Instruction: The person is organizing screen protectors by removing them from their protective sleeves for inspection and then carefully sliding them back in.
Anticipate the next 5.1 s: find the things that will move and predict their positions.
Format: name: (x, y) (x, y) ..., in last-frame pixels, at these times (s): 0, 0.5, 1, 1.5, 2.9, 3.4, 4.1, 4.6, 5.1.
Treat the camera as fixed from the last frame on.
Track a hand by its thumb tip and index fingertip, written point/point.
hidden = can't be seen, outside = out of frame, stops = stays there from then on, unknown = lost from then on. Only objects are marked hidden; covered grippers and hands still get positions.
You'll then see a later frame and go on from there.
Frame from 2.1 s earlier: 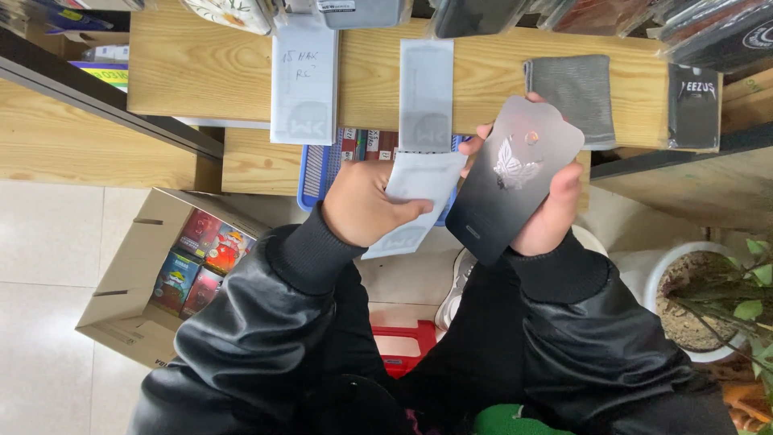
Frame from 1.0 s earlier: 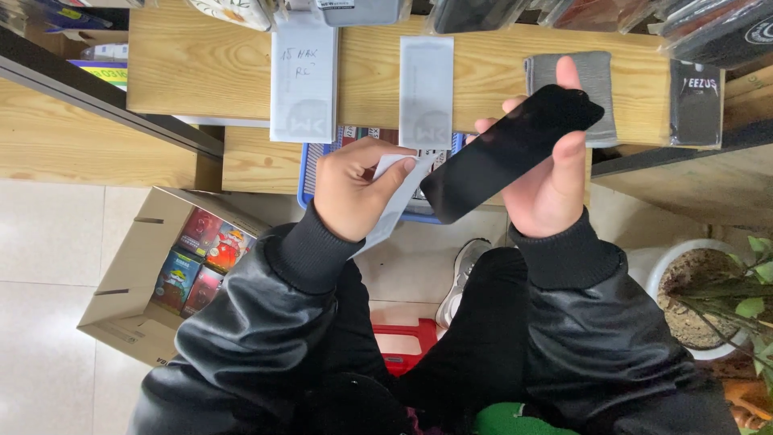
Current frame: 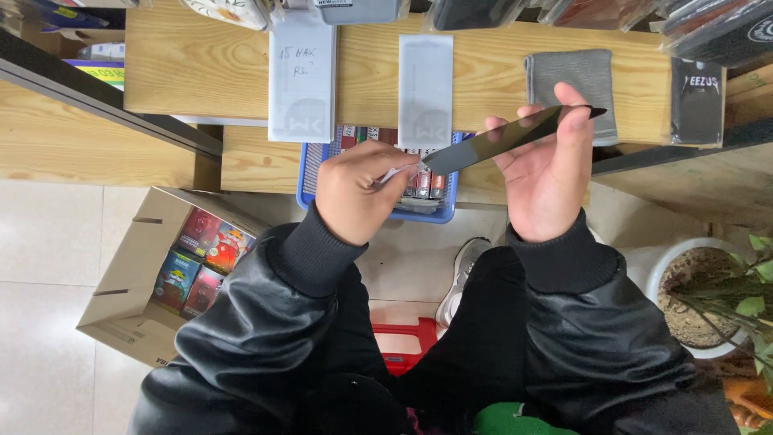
black glass screen protector: (510, 139) (505, 141) (490, 149) (452, 143) hidden hidden hidden hidden hidden
white translucent protector sleeve: (399, 173) (399, 183) (417, 188) (408, 210) (412, 215) (420, 207) (421, 206) (396, 183) (396, 180)
left hand: (412, 165)/(417, 160) (414, 175)/(423, 165) (433, 183)/(435, 167) (418, 169)/(421, 186) (408, 154)/(415, 153) (441, 187)/(434, 168) (438, 185)/(431, 163) (371, 131)/(377, 143) (370, 121)/(381, 139)
right hand: (584, 116)/(558, 91) (561, 123)/(559, 98) (526, 124)/(547, 103) (460, 157)/(480, 102) (436, 184)/(437, 162) (448, 173)/(446, 154) (446, 174)/(452, 137) (394, 241)/(389, 241) (391, 244)/(390, 248)

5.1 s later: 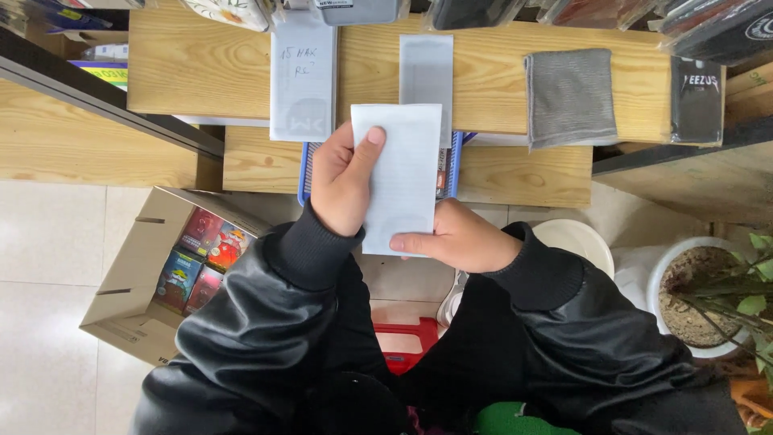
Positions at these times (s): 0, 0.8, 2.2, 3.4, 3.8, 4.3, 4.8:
white translucent protector sleeve: (397, 179) (430, 197) (420, 217) (405, 126) (399, 110) (301, 78) (304, 76)
left hand: (371, 120)/(383, 138) (422, 164)/(426, 162) (426, 172)/(429, 171) (393, 138)/(394, 140) (383, 137)/(377, 125) (292, 99)/(281, 75) (301, 97)/(281, 69)
right hand: (392, 243)/(391, 247) (449, 161)/(445, 166) (439, 169)/(435, 166) (421, 182)/(419, 217) (417, 186)/(420, 208) (410, 215)/(408, 207) (410, 216)/(409, 204)

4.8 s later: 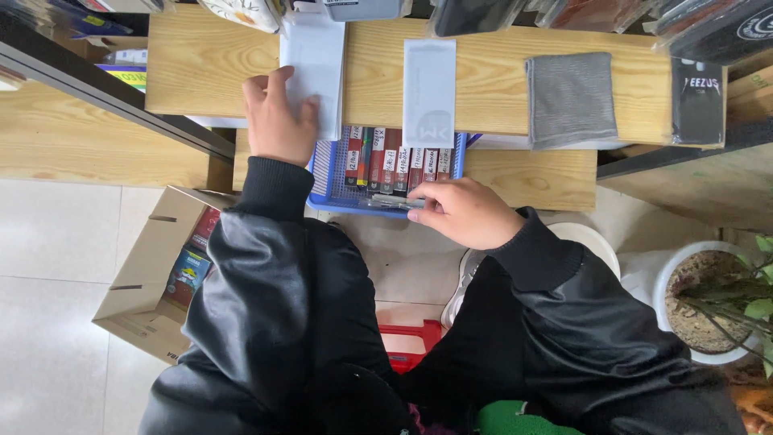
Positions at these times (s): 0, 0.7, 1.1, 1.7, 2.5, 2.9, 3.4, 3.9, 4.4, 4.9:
white translucent protector sleeve: (429, 93) (436, 99) (439, 90) (437, 118) (390, 186) (428, 246) (441, 172) (438, 135) (431, 152) (430, 153)
black glass screen protector: hidden hidden hidden hidden hidden hidden hidden (449, 21) (438, 24) (434, 15)
left hand: (309, 99)/(291, 72) (345, 112)/(295, 59) (440, 129)/(420, 82) (415, 107)/(379, 92) (343, 107)/(438, 125) (362, 125)/(479, 163) (408, 63)/(489, 109) (407, 80)/(481, 133) (387, 87)/(475, 118) (392, 101)/(471, 130)
right hand: (412, 213)/(412, 202) (441, 146)/(456, 151) (433, 132)/(442, 145) (446, 151)/(443, 166) (406, 211)/(406, 219) (404, 234)/(409, 254) (396, 195)/(408, 221) (411, 182)/(414, 186) (413, 184)/(401, 169) (447, 161)/(439, 158)

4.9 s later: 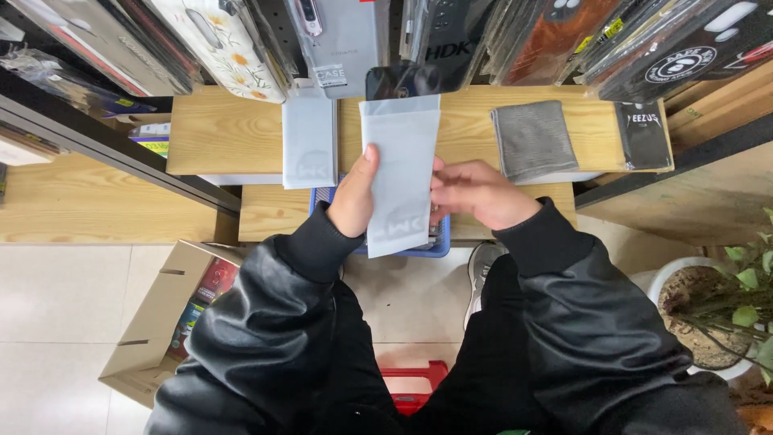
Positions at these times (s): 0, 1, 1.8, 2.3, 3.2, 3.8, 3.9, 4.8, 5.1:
white translucent protector sleeve: (400, 175) (448, 250) (450, 259) (453, 271) (418, 241) (398, 223) (392, 221) (394, 228) (410, 248)
black glass screen protector: (402, 82) (487, 164) (489, 163) (525, 150) (424, 229) (402, 213) (394, 208) (399, 218) (417, 243)
left hand: (375, 145)/(441, 164) (453, 234)/(487, 215) (449, 228)/(498, 222) (455, 236)/(503, 238) (388, 174)/(459, 197) (360, 170)/(404, 155) (353, 158)/(416, 158) (362, 166)/(423, 160) (380, 185)/(425, 176)
right hand: (427, 193)/(421, 191) (528, 146)/(473, 121) (535, 125)/(484, 127) (609, 87)/(548, 87) (468, 166)/(428, 136) (432, 229)/(393, 177) (425, 240)/(385, 195) (425, 262)/(379, 218) (447, 225)/(405, 179)

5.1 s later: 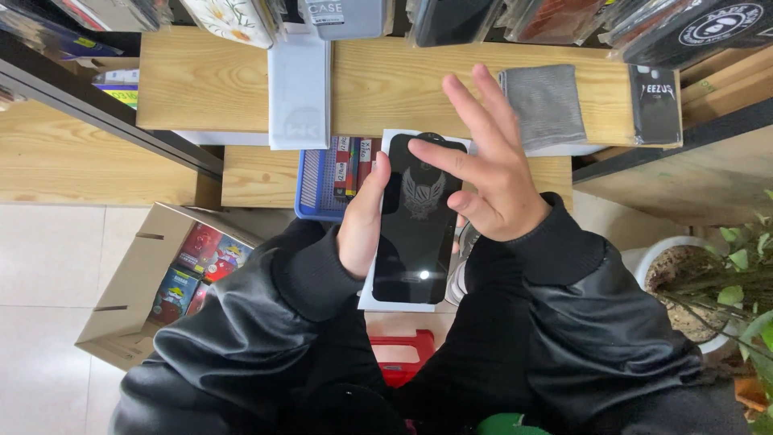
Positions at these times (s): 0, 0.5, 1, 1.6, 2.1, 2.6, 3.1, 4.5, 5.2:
white translucent protector sleeve: (412, 224) (379, 207) (390, 211) (396, 207) (382, 198) (391, 218) (393, 203) (361, 179) (334, 165)
black glass screen protector: (419, 217) (381, 195) (399, 201) (411, 199) (388, 183) (411, 215) (402, 192) (358, 168) (331, 145)
left hand: (382, 151)/(430, 144) (330, 136)/(414, 150) (355, 141)/(424, 129) (379, 140)/(439, 137) (342, 128)/(408, 119) (393, 156)/(445, 144) (371, 147)/(434, 141) (303, 121)/(391, 117) (259, 113)/(280, 78)
right hand: (458, 199)/(410, 146) (427, 262)/(388, 193) (411, 263)/(366, 207) (432, 214)/(414, 136) (400, 258)/(357, 204) (431, 206)/(406, 135) (439, 173)/(427, 106) (430, 212)/(390, 150) (426, 265)/(382, 204)

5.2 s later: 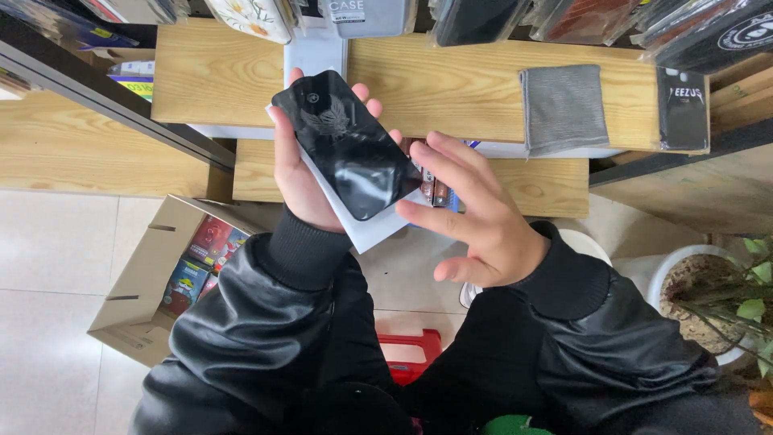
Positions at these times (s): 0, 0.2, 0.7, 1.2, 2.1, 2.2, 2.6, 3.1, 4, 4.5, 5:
white translucent protector sleeve: (349, 166) (351, 172) (354, 171) (354, 171) (372, 187) (381, 190) (407, 206) (408, 190) (406, 181) (415, 204) (410, 219)
black glass screen protector: (347, 145) (353, 148) (346, 151) (346, 152) (391, 170) (404, 179) (429, 208) (427, 196) (490, 175) (511, 178) (509, 183)
left hand: (275, 111)/(297, 76) (285, 113)/(303, 72) (273, 113)/(311, 73) (274, 113)/(314, 75) (364, 133)/(363, 79) (383, 148)/(381, 88) (446, 216)/(442, 123) (454, 213)/(434, 114) (398, 149)/(414, 106) (419, 165)/(433, 181) (427, 183)/(447, 184)
right hand: (444, 275)/(399, 209) (430, 290)/(382, 229) (449, 267)/(408, 202) (450, 268)/(417, 195) (432, 294)/(391, 231) (432, 277)/(393, 218) (455, 242)/(422, 179) (471, 163)/(469, 145) (554, 126)/(450, 141) (587, 138)/(481, 124) (581, 152)/(474, 133)

